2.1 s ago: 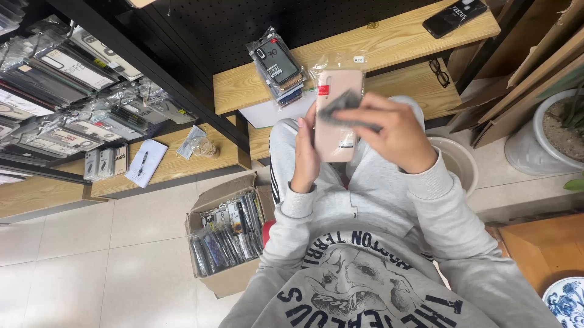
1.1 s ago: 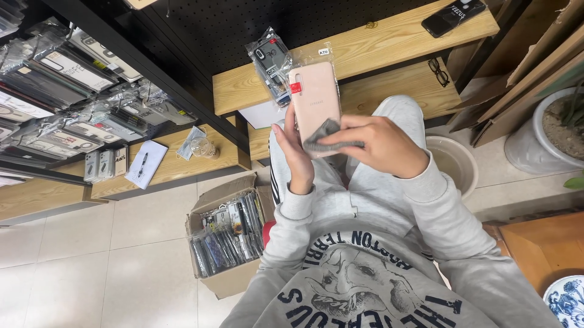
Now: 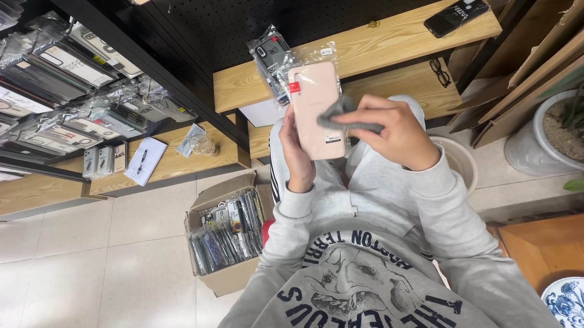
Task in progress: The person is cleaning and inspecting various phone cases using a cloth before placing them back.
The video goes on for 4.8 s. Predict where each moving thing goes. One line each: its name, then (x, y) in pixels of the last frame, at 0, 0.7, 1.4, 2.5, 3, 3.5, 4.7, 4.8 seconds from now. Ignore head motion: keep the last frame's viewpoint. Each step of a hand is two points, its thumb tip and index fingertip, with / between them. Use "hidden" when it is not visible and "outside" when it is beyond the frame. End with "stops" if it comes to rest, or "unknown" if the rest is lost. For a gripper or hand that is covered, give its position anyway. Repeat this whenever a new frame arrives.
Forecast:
pink phone case in plastic sleeve: (318, 110) (334, 122) (357, 123) (352, 52) stops
gray cleaning cloth: (341, 117) (372, 94) (405, 63) (393, 95) (385, 96) stops
dark translucent phone case in plastic sleeve: (272, 56) (272, 56) (272, 56) (272, 56) (272, 56) (268, 51) (271, 99) (279, 105)
left hand: (281, 117)/(292, 95) (299, 114)/(318, 99) (333, 120)/(342, 104) (348, 58)/(336, 56) (343, 68)/(334, 46) (302, 42)/(270, 31) (256, 101)/(262, 96) (257, 109)/(273, 97)
right hand: (349, 128)/(334, 120) (361, 109)/(361, 96) (395, 66)/(400, 56) (404, 86)/(402, 85) (395, 88)/(393, 86) (394, 88)/(393, 85) (394, 87)/(398, 84) (388, 87)/(393, 83)

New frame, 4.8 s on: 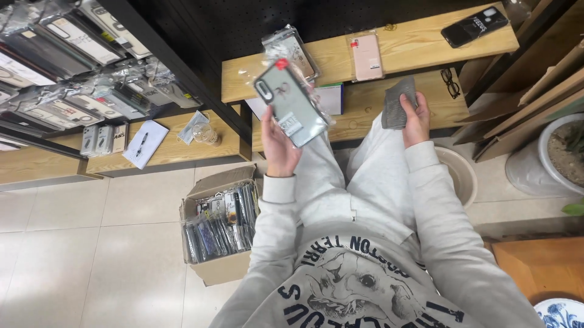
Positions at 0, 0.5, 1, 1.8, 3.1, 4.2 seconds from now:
gray cleaning cloth: (398, 103) (364, 113) (337, 129) (332, 151) (354, 126) (354, 130)
dark translucent phone case in plastic sleeve: (290, 103) (321, 115) (324, 118) (315, 114) (349, 133) (328, 124)
left hand: (266, 104)/(284, 94) (299, 110)/(330, 100) (298, 114)/(323, 103) (279, 111)/(310, 101) (324, 121)/(343, 118) (299, 110)/(335, 105)
right hand: (401, 94)/(406, 91) (357, 124)/(357, 111) (349, 137)/(332, 128) (344, 158)/(328, 154) (359, 136)/(347, 128) (362, 143)/(349, 131)

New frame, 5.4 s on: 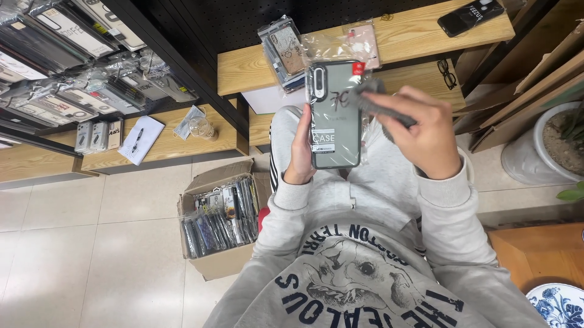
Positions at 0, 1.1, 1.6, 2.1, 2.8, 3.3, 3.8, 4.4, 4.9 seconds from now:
gray cleaning cloth: (377, 100) (389, 86) (342, 125) (360, 103) (346, 142) (353, 129) (365, 148) (362, 272) (365, 146)
dark translucent phone case in plastic sleeve: (335, 114) (353, 125) (333, 116) (339, 120) (324, 111) (332, 118) stops
left hand: (309, 102)/(344, 97) (334, 115)/(369, 119) (309, 101)/(339, 88) (303, 100)/(336, 73) (293, 103)/(327, 79) (310, 110)/(337, 94) (325, 121)/(349, 103) (326, 123)/(351, 100) (311, 113)/(354, 106)
right hand: (376, 113)/(367, 100) (389, 94)/(380, 81) (352, 131)/(333, 123) (363, 111)/(354, 97) (349, 147)/(333, 127) (347, 132)/(339, 94) (371, 148)/(389, 174) (447, 284)/(414, 282) (361, 146)/(378, 127)

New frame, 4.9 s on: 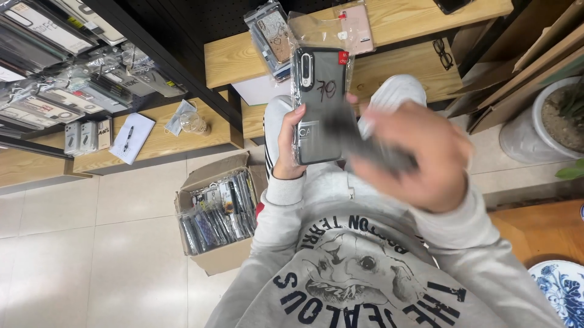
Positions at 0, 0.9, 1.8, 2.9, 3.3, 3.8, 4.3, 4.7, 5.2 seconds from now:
gray cleaning cloth: (358, 138) (341, 99) (351, 116) (387, 75) (333, 107) (341, 115) (359, 84) (347, 103) (372, 74)
dark translucent phone case in plastic sleeve: (321, 106) (325, 104) (307, 97) (355, 119) (331, 101) (307, 91) (335, 102) (329, 97) (348, 111)
left hand: (301, 104)/(346, 94) (304, 100)/(322, 91) (281, 90)/(280, 76) (357, 118)/(368, 94) (313, 89)/(336, 76) (306, 85)/(295, 70) (328, 97)/(334, 84) (316, 81)/(322, 77) (332, 89)/(348, 83)
right hand: (354, 138)/(371, 118) (344, 108)/(334, 98) (348, 124)/(341, 116) (375, 76)/(375, 68) (334, 120)/(324, 111) (341, 124)/(331, 117) (360, 97)/(354, 86) (352, 119)/(342, 110) (367, 78)/(362, 69)

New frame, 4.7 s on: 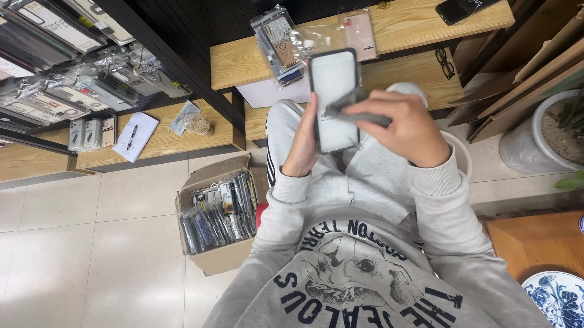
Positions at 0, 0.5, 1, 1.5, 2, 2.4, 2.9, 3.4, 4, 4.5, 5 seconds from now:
gray cleaning cloth: (352, 108) (377, 79) (351, 104) (343, 115) (370, 90) (364, 85) (337, 124) stops
dark translucent phone case in plastic sleeve: (335, 101) (353, 115) (347, 112) (342, 111) (350, 119) (335, 106) (351, 51) (360, 52) (356, 32) stops
left hand: (322, 85)/(327, 82) (337, 93)/(353, 88) (321, 102)/(329, 93) (327, 86)/(350, 95) (337, 100)/(345, 93) (314, 89)/(348, 93) (341, 28)/(336, 23) (363, 34)/(349, 42) (445, 47)/(490, 45) (380, 4)/(381, 20) (298, 22)/(267, 22)
right hand: (356, 123)/(346, 114) (372, 84)/(368, 74) (351, 112)/(340, 106) (343, 122)/(329, 117) (363, 101)/(357, 90) (358, 93)/(353, 80) (334, 119)/(335, 116) (334, 126)/(333, 126) (333, 124)/(334, 124) (334, 122)/(338, 122) (333, 123)/(336, 126)

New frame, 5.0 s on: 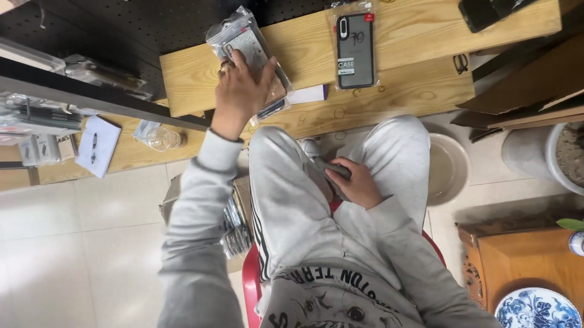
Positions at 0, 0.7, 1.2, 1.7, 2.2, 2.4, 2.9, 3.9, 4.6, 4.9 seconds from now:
gray cleaning cloth: (332, 171) (331, 170) (335, 168) (359, 180) (297, 257) (309, 253) (311, 288) (334, 267) (359, 260) (374, 255)
gold glitter phone case in zip bag: (253, 62) (239, 70) (252, 127) (292, 184) (303, 198) (312, 216) (290, 206) (312, 221) (342, 244) (336, 258)
left hand: (275, 61)/(231, 50) (251, 71)/(214, 57) (217, 141)/(230, 126) (247, 193)/(302, 174) (273, 227)/(304, 183) (281, 260)/(300, 196) (243, 246)/(293, 188) (273, 260)/(322, 206) (319, 288)/(331, 224) (327, 320)/(351, 236)
right hand: (327, 170)/(330, 167) (328, 169)/(329, 167) (335, 157)/(340, 147) (366, 170)/(365, 159) (307, 256)/(291, 255) (320, 255)/(304, 252) (319, 285)/(302, 286) (341, 267)/(326, 269) (359, 255)/(348, 261) (371, 244)/(363, 248)

